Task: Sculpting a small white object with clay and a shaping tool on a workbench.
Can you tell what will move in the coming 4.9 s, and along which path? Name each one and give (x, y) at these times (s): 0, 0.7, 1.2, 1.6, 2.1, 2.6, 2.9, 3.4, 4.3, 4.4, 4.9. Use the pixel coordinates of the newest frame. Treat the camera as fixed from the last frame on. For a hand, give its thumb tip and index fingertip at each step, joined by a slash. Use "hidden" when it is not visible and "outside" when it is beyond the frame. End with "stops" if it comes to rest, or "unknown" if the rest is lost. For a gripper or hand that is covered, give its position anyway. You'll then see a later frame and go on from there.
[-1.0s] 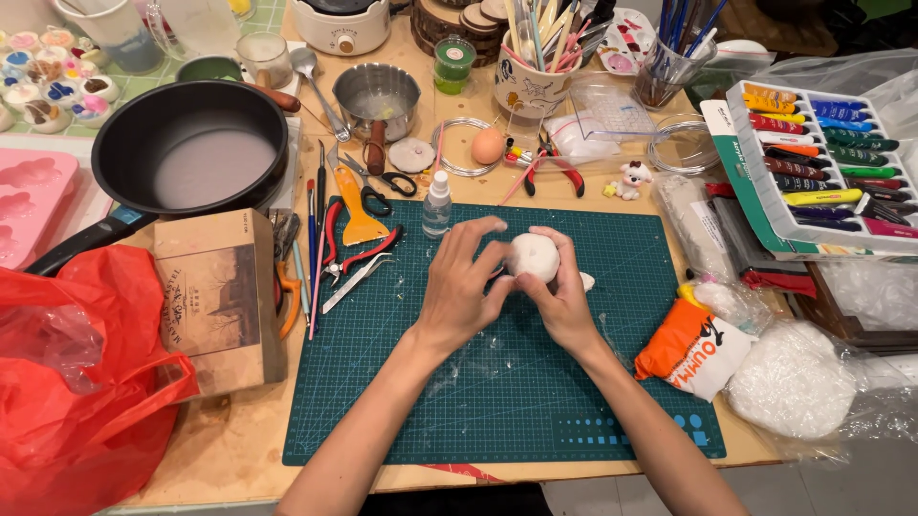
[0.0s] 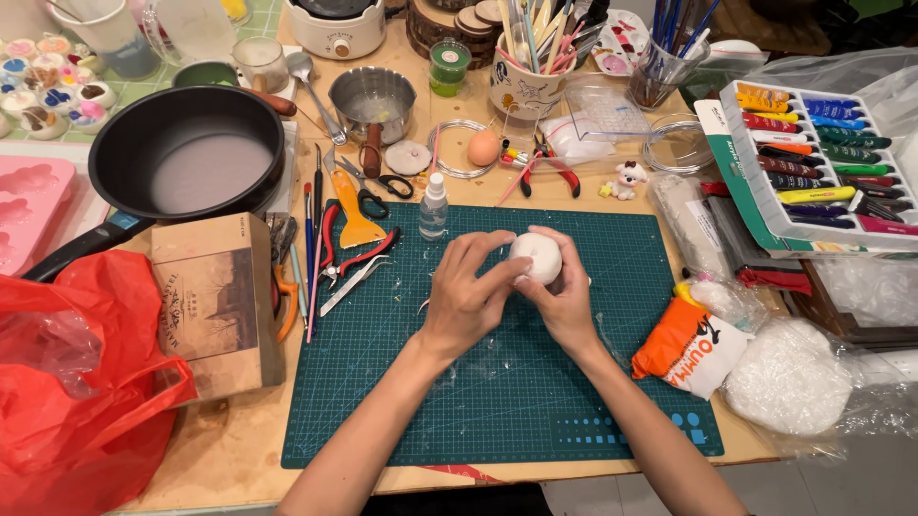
white clay ball: (535, 258) (538, 258) (540, 260) (534, 265) (525, 270) (525, 275) (527, 266) (519, 261) (520, 255) (519, 258) (529, 255)
left hand: (512, 281)/(527, 261) (511, 280)/(526, 256) (518, 281)/(526, 257) (506, 293)/(532, 245) (501, 297)/(532, 267) (503, 302)/(526, 252) (510, 293)/(534, 259) (507, 285)/(521, 244) (528, 282)/(517, 233) (524, 281)/(520, 234) (523, 277)/(528, 235)
right hand: (516, 278)/(534, 231) (519, 277)/(539, 232) (527, 282)/(541, 233) (509, 287)/(528, 236) (502, 291)/(515, 245) (497, 304)/(512, 250) (503, 292)/(512, 231) (554, 256)/(513, 227) (561, 246)/(528, 229) (542, 262)/(532, 229) (563, 241)/(503, 240)

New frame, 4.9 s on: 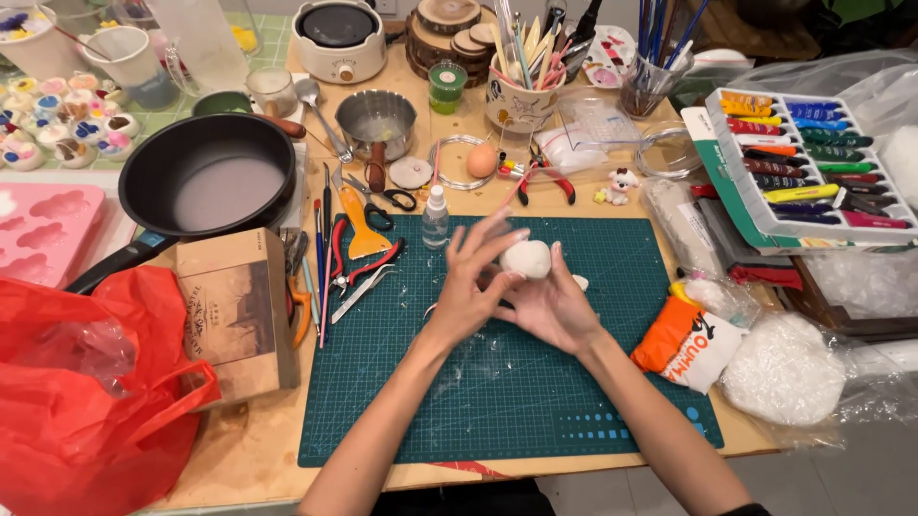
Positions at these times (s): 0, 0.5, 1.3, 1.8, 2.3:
white clay ball: (526, 259) (547, 247) (540, 251) (529, 261) (529, 261)
small clear spray bottle: (435, 218) (435, 218) (495, 264) hidden hidden
left hand: (521, 280)/(524, 240) (464, 242)/(448, 209) (511, 275)/(504, 233) (505, 263)/(509, 235) (498, 262)/(503, 242)
right hand: (558, 245)/(501, 245) (563, 247)/(526, 233) (570, 239)/(528, 241) (553, 246)/(515, 247) (555, 244)/(511, 248)

